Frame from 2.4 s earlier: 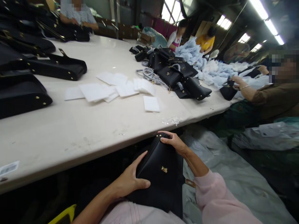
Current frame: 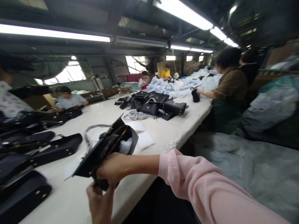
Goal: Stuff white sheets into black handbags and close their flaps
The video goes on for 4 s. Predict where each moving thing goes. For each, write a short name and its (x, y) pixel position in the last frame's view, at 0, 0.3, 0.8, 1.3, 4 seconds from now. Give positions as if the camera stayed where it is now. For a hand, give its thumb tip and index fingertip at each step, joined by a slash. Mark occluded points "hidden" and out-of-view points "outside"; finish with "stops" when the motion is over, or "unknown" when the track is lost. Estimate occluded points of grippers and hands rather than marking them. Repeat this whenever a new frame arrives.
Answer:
black handbag with gold clasp: (108, 152) (105, 172) (112, 173) (110, 177) (114, 173)
left hand: (114, 181)/(99, 179) (107, 191)/(96, 187) (109, 190)/(98, 187) (98, 179)/(78, 177) (98, 183)/(104, 180)
right hand: (107, 182)/(107, 182) (101, 192)/(101, 191) (130, 176)/(129, 167) (121, 178)/(113, 169) (127, 168)/(126, 165)

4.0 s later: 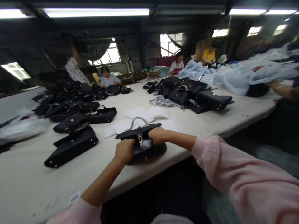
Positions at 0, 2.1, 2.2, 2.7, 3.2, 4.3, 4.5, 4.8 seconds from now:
black handbag with gold clasp: (142, 145) (141, 140) (141, 138) (147, 137) (146, 135) (144, 135) stops
left hand: (129, 148)/(133, 147) (138, 147)/(140, 149) (140, 149)/(140, 145) (140, 138)/(138, 142) (141, 128)/(140, 130) (143, 139)/(138, 133) stops
right hand: (152, 145)/(151, 142) (153, 149)/(157, 146) (152, 146)/(155, 144) (156, 136)/(159, 120) (152, 132)/(154, 134) (144, 136)/(145, 130) (143, 126)/(144, 118) (141, 139)/(143, 130)

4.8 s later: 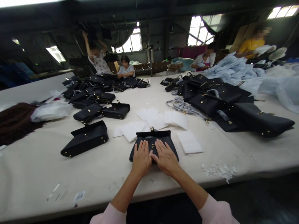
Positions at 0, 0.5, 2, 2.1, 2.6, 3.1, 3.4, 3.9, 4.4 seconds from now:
left hand: (151, 151)/(148, 142) (141, 160)/(141, 146) (153, 157)/(153, 143) stops
right hand: (152, 153)/(155, 142) (163, 162)/(159, 141) (154, 132)/(152, 126) (151, 132)/(149, 130) (152, 140)/(148, 138) (157, 138)/(155, 136) (153, 141)/(150, 141) (154, 139)/(151, 145) (151, 142)/(151, 141)

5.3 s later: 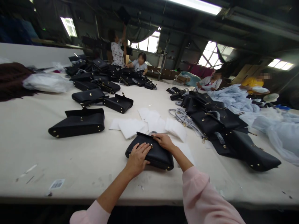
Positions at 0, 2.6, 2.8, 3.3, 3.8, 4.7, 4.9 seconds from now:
black handbag with gold clasp: (150, 152) (152, 160) (151, 160) (155, 159) stops
thin white sheet: hidden (198, 154) (220, 153) (174, 190) (153, 164) (153, 156) (154, 157)
left hand: (147, 159)/(152, 146) (145, 170)/(152, 159) (146, 170)/(152, 159) (153, 179)/(149, 154) (140, 151)/(135, 148) (141, 148)/(138, 134) (143, 151)/(151, 149)
right hand: (154, 138)/(151, 135) (202, 145)/(204, 145) (227, 147)/(224, 142) (180, 170)/(175, 172) (168, 156)/(168, 153) (167, 150)/(166, 145) (167, 150)/(164, 146)

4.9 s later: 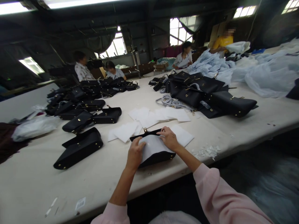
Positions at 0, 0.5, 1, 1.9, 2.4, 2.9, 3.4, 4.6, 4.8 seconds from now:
left hand: (139, 146)/(145, 141) (152, 154)/(152, 144) (150, 151)/(152, 143) (146, 152)/(149, 147) (147, 147)/(147, 146) (148, 147)/(147, 146) (149, 145)/(148, 145) (147, 146)/(150, 144) (147, 147)/(149, 145)
right hand: (161, 136)/(156, 134) (159, 137)/(153, 138) (153, 161)/(148, 140) (149, 146)/(147, 144) (148, 145)/(149, 145) (150, 145)/(150, 146) (149, 145)/(150, 145) (148, 148)/(150, 149) (148, 148)/(148, 148)

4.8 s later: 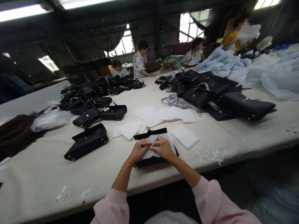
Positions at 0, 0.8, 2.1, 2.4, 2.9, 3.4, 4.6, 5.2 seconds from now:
thin white sheet: (155, 146) (153, 144) (151, 146) (151, 146) (151, 146) (151, 145) (151, 147) (150, 154)
left hand: (150, 146)/(153, 144) (152, 145)/(151, 142) (151, 149)/(151, 143) (150, 150)/(151, 144) (149, 146)/(151, 144) (147, 146)/(149, 146) (151, 147)/(148, 142) (149, 161)/(148, 155)
right hand: (151, 147)/(151, 148) (154, 145)/(156, 144) (152, 146)/(151, 143) (152, 146)/(150, 144) (151, 146)/(150, 144) (149, 146)/(148, 145) (150, 143)/(149, 143) (153, 158)/(148, 145)

